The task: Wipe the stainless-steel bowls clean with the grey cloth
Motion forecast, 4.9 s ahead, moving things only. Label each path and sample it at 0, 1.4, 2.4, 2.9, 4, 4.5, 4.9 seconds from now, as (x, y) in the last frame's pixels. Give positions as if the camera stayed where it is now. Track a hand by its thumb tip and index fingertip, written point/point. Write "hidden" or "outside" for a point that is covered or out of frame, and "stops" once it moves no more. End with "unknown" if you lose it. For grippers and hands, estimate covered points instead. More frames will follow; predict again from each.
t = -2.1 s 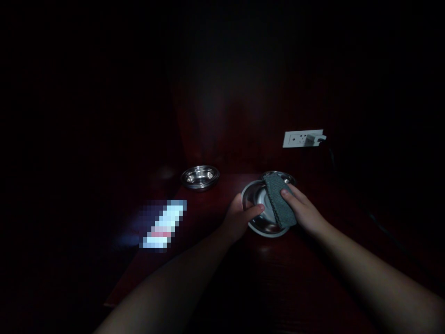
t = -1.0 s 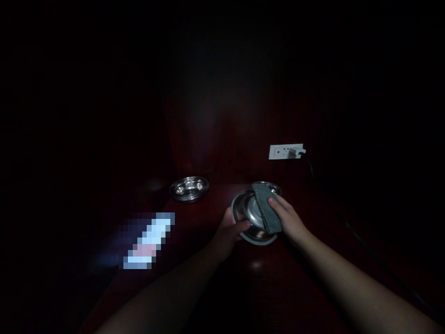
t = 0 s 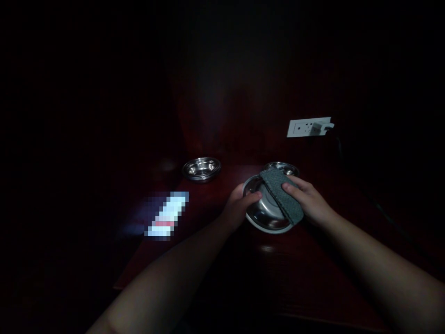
grey cloth: (283, 194) (286, 184) (281, 198) (285, 195) (282, 189) (283, 193) (282, 193)
left hand: (262, 194)/(261, 185) (261, 194)/(261, 184) (261, 198)/(261, 189) (265, 197)/(266, 186) (274, 202)/(266, 183) stops
right hand: (281, 184)/(274, 179) (285, 177)/(280, 176) (278, 189)/(274, 184) (282, 185)/(277, 180) (282, 182)/(280, 177) (280, 185)/(278, 181) (276, 195)/(277, 179)

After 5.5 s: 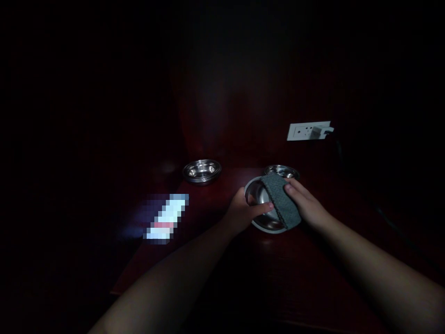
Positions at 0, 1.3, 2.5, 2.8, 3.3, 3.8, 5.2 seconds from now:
left hand: (275, 207)/(269, 191) (269, 201)/(259, 192) (262, 207)/(257, 193) (264, 209)/(257, 194) (266, 209)/(257, 195) (262, 196)/(258, 193) (253, 189)/(257, 191)
right hand: (283, 186)/(277, 184) (274, 198)/(275, 183) (277, 191)/(276, 184) (276, 196)/(278, 182) (276, 196)/(280, 181) (277, 193)/(279, 184) (279, 189)/(275, 183)

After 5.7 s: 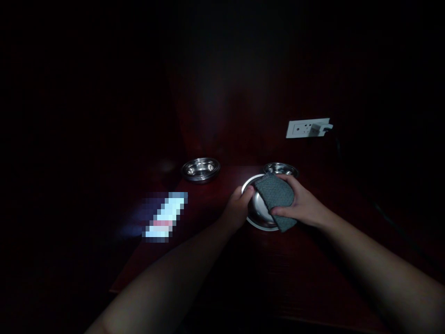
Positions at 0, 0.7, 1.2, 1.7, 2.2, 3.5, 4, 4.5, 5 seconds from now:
large stainless-steel bowl: (268, 202) (267, 203) (268, 203) (273, 192) (269, 192) (268, 203) (268, 203) (270, 196) (265, 202)
grey cloth: (277, 199) (279, 197) (280, 198) (292, 184) (284, 187) (281, 197) (282, 196) (284, 188) (279, 195)
left hand: (253, 186)/(256, 189) (253, 187)/(255, 189) (255, 187)/(256, 189) (263, 196)/(262, 184) (268, 200)/(259, 185) (257, 190)/(259, 185) (256, 190)/(257, 184) (257, 191)/(261, 184) (251, 186)/(259, 182)
right hand: (271, 210)/(274, 178) (273, 197)/(273, 180) (275, 191)/(274, 181) (288, 177)/(289, 173) (282, 180)/(280, 174) (277, 189)/(273, 180) (278, 189)/(276, 179) (280, 182)/(280, 176) (276, 188)/(273, 179)

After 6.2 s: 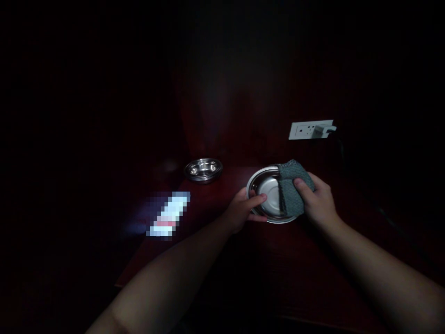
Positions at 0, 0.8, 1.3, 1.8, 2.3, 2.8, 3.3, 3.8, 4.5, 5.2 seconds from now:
large stainless-steel bowl: (273, 194) (271, 193) (263, 180) (259, 186) (255, 184) (256, 183) (258, 188) (256, 184) stops
grey cloth: (294, 186) (294, 187) (303, 182) (300, 199) (292, 198) (299, 197) (286, 208) (283, 210) (283, 211) (287, 213)
small stainless-steel bowl: (286, 170) (286, 170) (286, 170) (286, 170) (288, 174) (295, 165) (270, 177) (264, 184) stops
left hand: (267, 196)/(264, 192) (270, 199)/(263, 189) (263, 195)/(257, 192) (256, 198)/(257, 195) (250, 198)/(255, 195) (250, 198)/(244, 178) (256, 201)/(243, 175) (257, 199)/(249, 181) (257, 202)/(248, 183) (255, 201)/(248, 185)
right hand: (293, 179)/(291, 179) (295, 179)/(289, 181) (309, 178)/(310, 175) (303, 184)/(295, 175) (293, 185)/(289, 182) (298, 178)/(296, 175) (279, 187)/(275, 184) (276, 190)/(270, 186) stops

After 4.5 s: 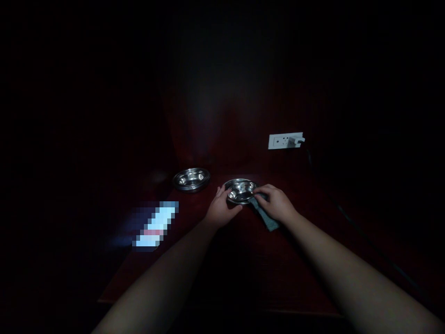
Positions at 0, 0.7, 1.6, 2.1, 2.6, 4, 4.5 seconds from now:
large stainless-steel bowl: (241, 192) (241, 191) (242, 192) (242, 192) (242, 190) (255, 185) (266, 175)
grey cloth: (265, 214) (268, 216) (266, 224) (277, 200) (283, 197) (284, 219) (283, 213)
small stainless-steel bowl: (242, 191) (242, 191) (242, 192) (243, 192) (246, 190) (260, 185) (270, 174)
left hand: (242, 208)/(233, 190) (240, 207)/(234, 192) (240, 207)/(238, 198) (238, 206)/(239, 202) (241, 207)/(240, 202) (254, 200)/(254, 198) (259, 184)/(263, 182)
right hand: (256, 196)/(252, 193) (257, 198)/(252, 193) (253, 209)/(246, 202) (277, 187)/(279, 189) (287, 177)/(273, 186) (270, 206)/(271, 207) (262, 201)/(258, 202)

